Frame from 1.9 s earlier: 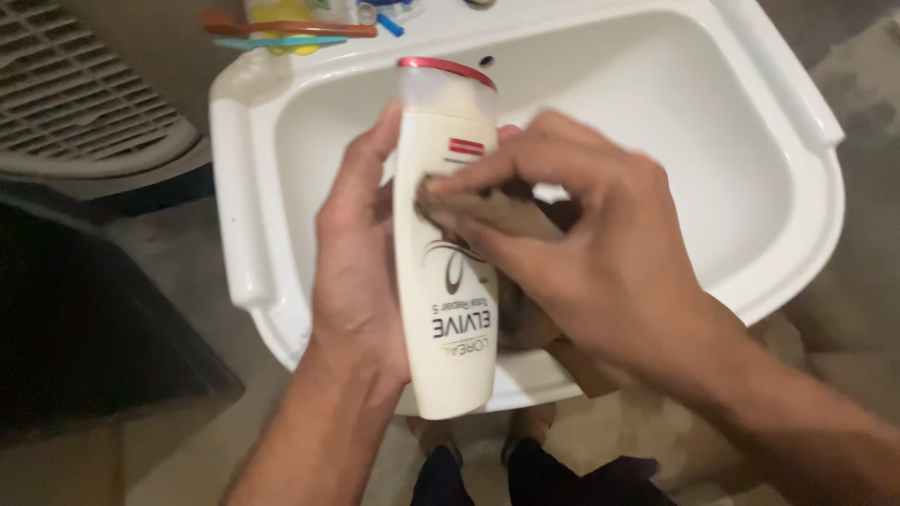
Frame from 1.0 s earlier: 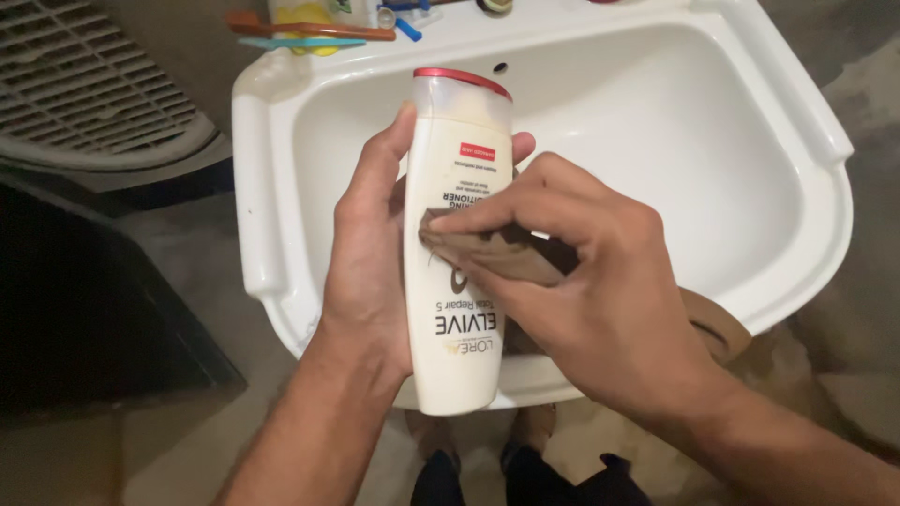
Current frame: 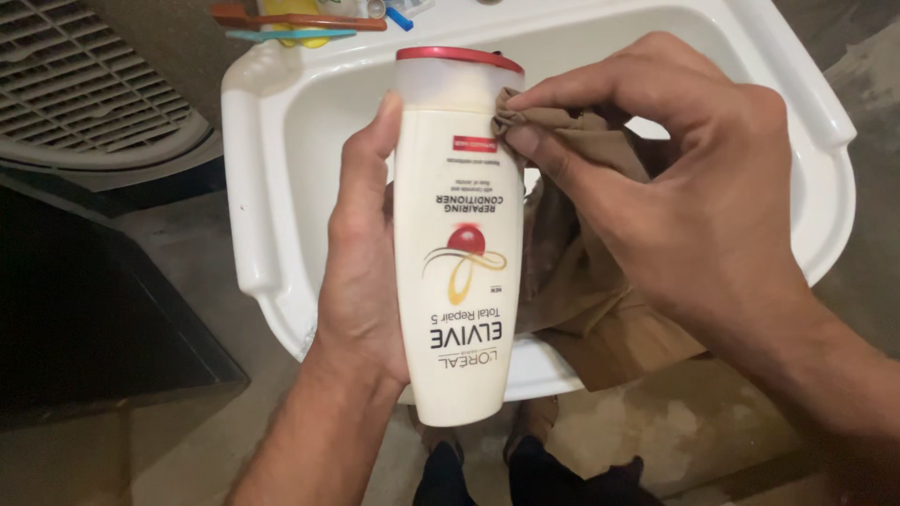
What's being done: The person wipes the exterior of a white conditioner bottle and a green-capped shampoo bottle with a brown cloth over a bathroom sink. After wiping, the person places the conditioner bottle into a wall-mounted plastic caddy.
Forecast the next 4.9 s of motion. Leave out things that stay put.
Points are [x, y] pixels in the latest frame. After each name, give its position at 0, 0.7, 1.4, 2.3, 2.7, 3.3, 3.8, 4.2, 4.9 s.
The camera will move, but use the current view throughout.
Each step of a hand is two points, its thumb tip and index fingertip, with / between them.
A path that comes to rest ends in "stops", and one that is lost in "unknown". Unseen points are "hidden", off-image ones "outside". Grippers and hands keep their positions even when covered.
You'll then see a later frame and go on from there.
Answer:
white conditioner bottle with red cap: [458, 236] [448, 180] [429, 192] [431, 240] [434, 239] [434, 232] [428, 224] [456, 245] [455, 262]
brown cloth: [584, 260] [556, 283] [541, 309] [573, 276] [621, 275] [620, 275] [622, 268] [608, 290] [625, 287]
left hand: [377, 104]/[504, 151] [364, 57]/[462, 75] [350, 94]/[453, 105] [384, 146]/[459, 145] [387, 153]/[460, 160] [387, 145]/[461, 149] [376, 142]/[445, 139] [400, 161]/[475, 168] [408, 165]/[465, 200]
right hand: [520, 145]/[518, 104] [473, 178]/[468, 148] [443, 250]/[425, 230] [440, 226]/[423, 203] [446, 293]/[423, 277] [460, 325]/[434, 309] [475, 314]/[449, 287] [473, 249]/[456, 214] [476, 280]/[454, 249]

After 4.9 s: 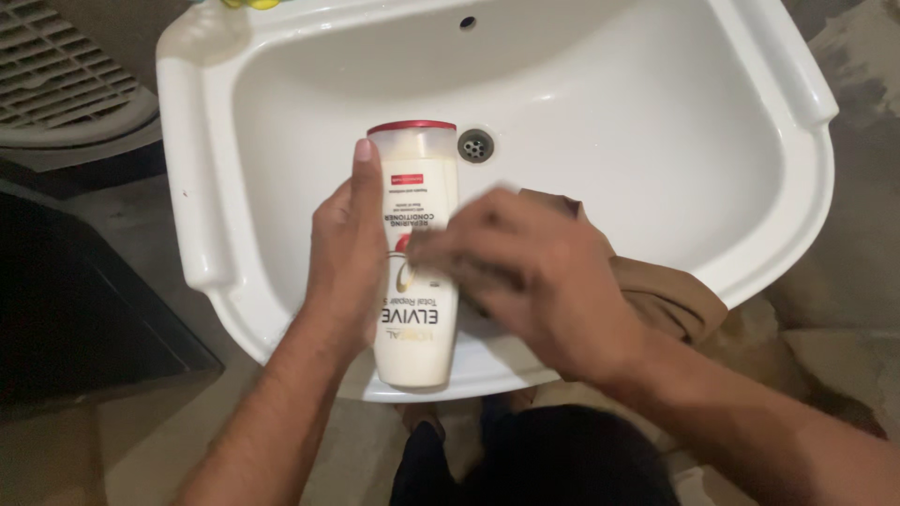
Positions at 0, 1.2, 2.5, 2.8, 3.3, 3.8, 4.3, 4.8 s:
white conditioner bottle with red cap: [416, 253] [410, 259] [410, 252] [420, 249] [390, 212] [393, 228] [408, 254] [410, 249]
brown cloth: [591, 281] [556, 276] [564, 279] [536, 279] [581, 281] [594, 281] stops
left hand: [360, 148]/[426, 186] [381, 152]/[423, 196] [394, 151]/[419, 189] [393, 141]/[428, 187] [354, 111]/[386, 155] [326, 138]/[402, 160] [357, 184]/[431, 211] [382, 183]/[422, 175]
right hand: [435, 275]/[410, 242] [445, 222]/[454, 193] [449, 201]/[455, 217] [443, 168]/[456, 179] [442, 293]/[445, 299] [436, 246]/[438, 264] [397, 210]/[410, 221] [410, 249]/[416, 269]

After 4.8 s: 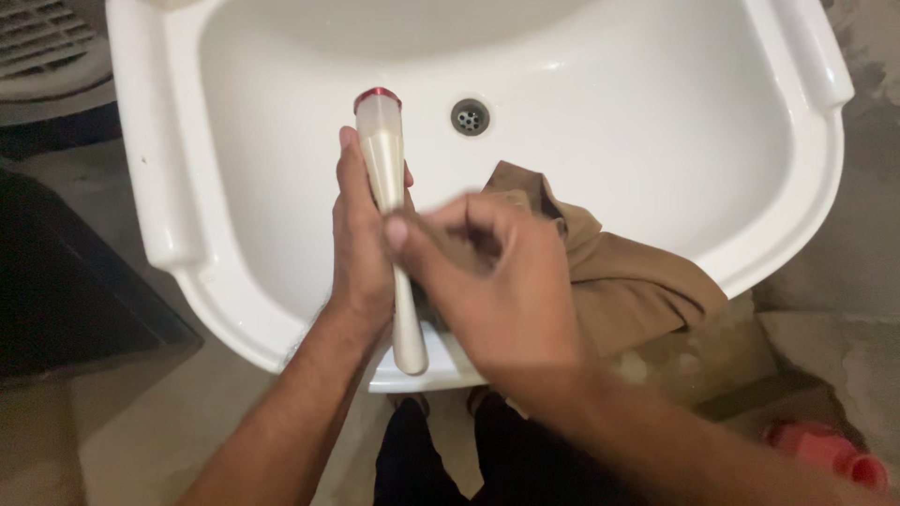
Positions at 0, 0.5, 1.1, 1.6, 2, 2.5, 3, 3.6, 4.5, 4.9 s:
white conditioner bottle with red cap: [392, 229] [380, 195] [387, 186] [386, 209] [374, 222] [364, 224] [398, 226] [359, 177] [408, 182] [409, 188]
brown cloth: [584, 267] [574, 265] [587, 268] [587, 273] [578, 265] [579, 268] [576, 264] [563, 258] stops
left hand: [363, 153]/[409, 150] [327, 97]/[387, 154] [322, 126]/[398, 155] [321, 117]/[414, 130] [322, 119]/[389, 129] [320, 122]/[413, 133] [325, 113]/[426, 128] [315, 56]/[344, 120] [263, 49]/[336, 101] [281, 60]/[355, 96]
right hand: [391, 228]/[397, 251] [388, 260]/[397, 281] [381, 173]/[390, 194] [384, 209]/[387, 201] [383, 127]/[387, 111] [361, 260]/[347, 232] [376, 241]/[369, 221] [442, 248]/[429, 240] [470, 260]/[461, 236] [468, 265]/[457, 239]

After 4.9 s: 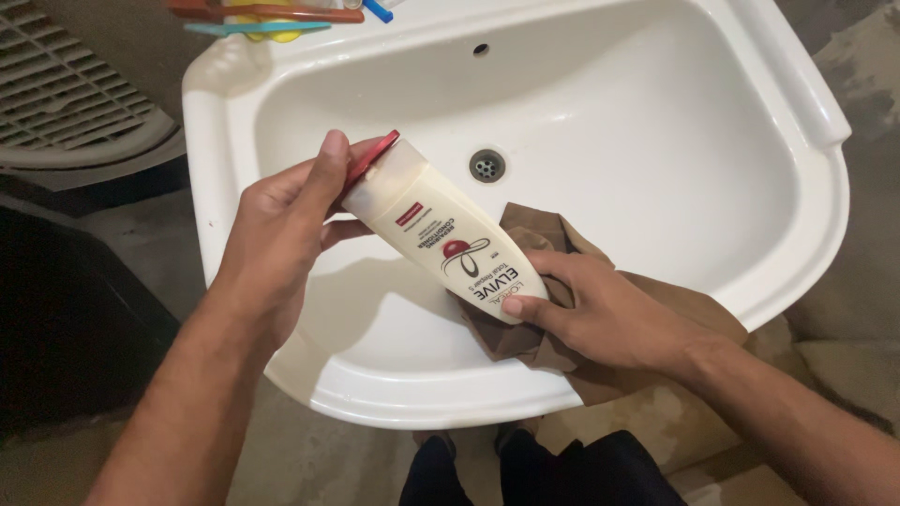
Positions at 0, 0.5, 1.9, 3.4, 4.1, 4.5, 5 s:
white conditioner bottle with red cap: [443, 236] [448, 243] [425, 165] [437, 174] [456, 192] [460, 217] [435, 205]
brown cloth: [591, 298] [591, 298] [547, 289] [518, 290] [535, 297] [536, 297] [551, 300]
left hand: [336, 137]/[394, 157] [370, 171]/[399, 189] [478, 189]/[450, 172] [407, 189]/[446, 196] [413, 211]/[460, 207] [426, 222]/[476, 235] [418, 228]/[441, 199]
right hand: [499, 305]/[486, 278] [503, 303]/[492, 285] [507, 178]/[492, 190] [454, 180]/[407, 128] [463, 224]/[418, 184] [486, 183]/[447, 131] [501, 191]/[481, 143]

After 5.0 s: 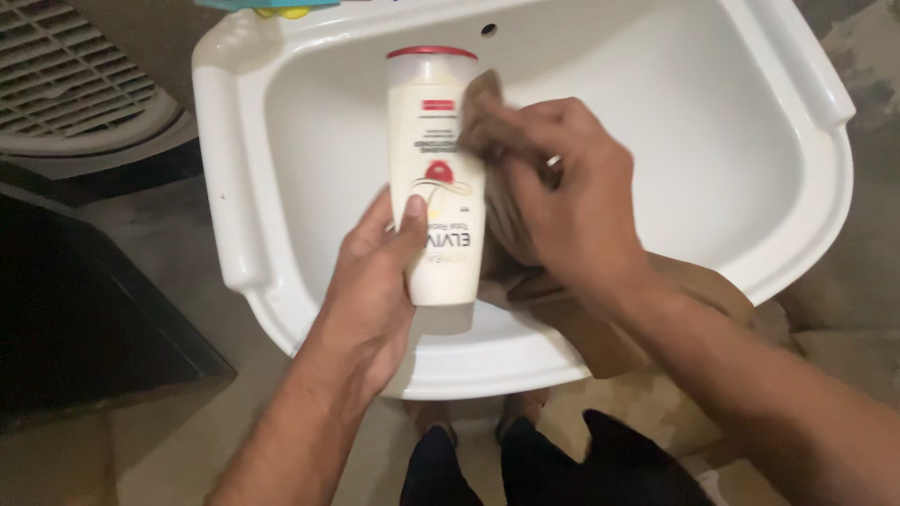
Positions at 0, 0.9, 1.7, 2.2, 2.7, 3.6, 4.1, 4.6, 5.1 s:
white conditioner bottle with red cap: [439, 177] [409, 185] [407, 174] [407, 167] [423, 201] [451, 232] stops
brown cloth: [555, 267] [552, 278] [551, 262] [550, 262] [560, 258] [567, 282] [551, 280] [555, 286] [555, 289]
left hand: [422, 199]/[445, 173] [410, 191]/[412, 178] [418, 189]/[419, 173] [419, 185]/[432, 168] [384, 154]/[459, 172] [430, 198]/[477, 202] [430, 201]/[473, 207] [439, 215]/[481, 221] [424, 199]/[470, 208]
right hand: [504, 161]/[484, 113] [515, 219]/[493, 153] [526, 224]/[485, 166] [519, 220]/[474, 184] [529, 185]/[508, 137] [459, 187]/[428, 161] [455, 226]/[414, 192] [463, 234]/[419, 207] [463, 249]/[427, 208]

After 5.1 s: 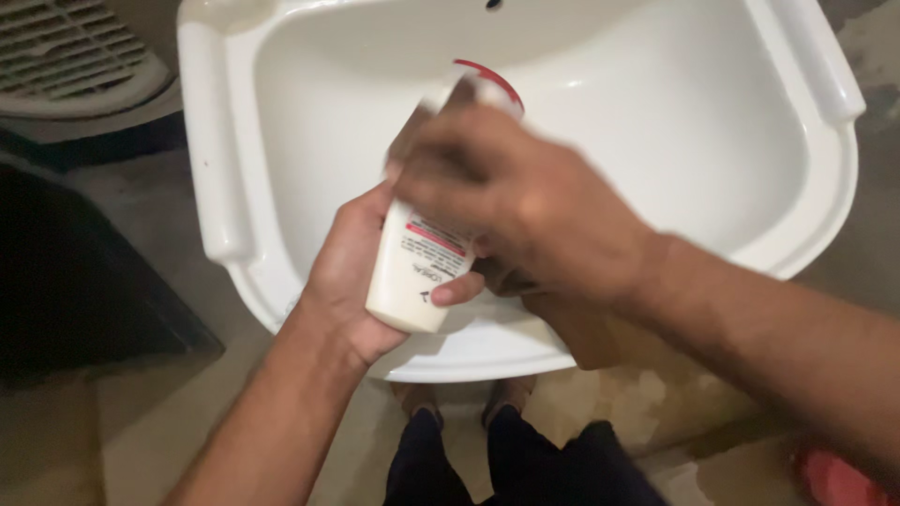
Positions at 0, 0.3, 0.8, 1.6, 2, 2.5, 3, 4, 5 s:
white conditioner bottle with red cap: [439, 208] [434, 197] [446, 205] [449, 174] [406, 130] [393, 134] [426, 165] [465, 206] [471, 229]
brown cloth: [541, 267] [545, 257] [557, 260] [581, 241] [582, 237] [595, 247] [546, 247] [563, 250] [560, 258]
left hand: [409, 169]/[456, 180] [412, 176]/[455, 178] [421, 180]/[470, 184] [384, 140]/[471, 161] [337, 99]/[428, 93] [320, 111]/[407, 91] [354, 117]/[434, 121] [457, 175]/[479, 163] [471, 192]/[475, 168]
right hand: [448, 223]/[410, 177] [459, 211]/[419, 160] [438, 241]/[390, 195] [451, 259]/[397, 234] [444, 258]/[381, 221] [455, 267]/[388, 235] [489, 162]/[447, 95] [501, 125]/[473, 78] [463, 158]/[438, 117]

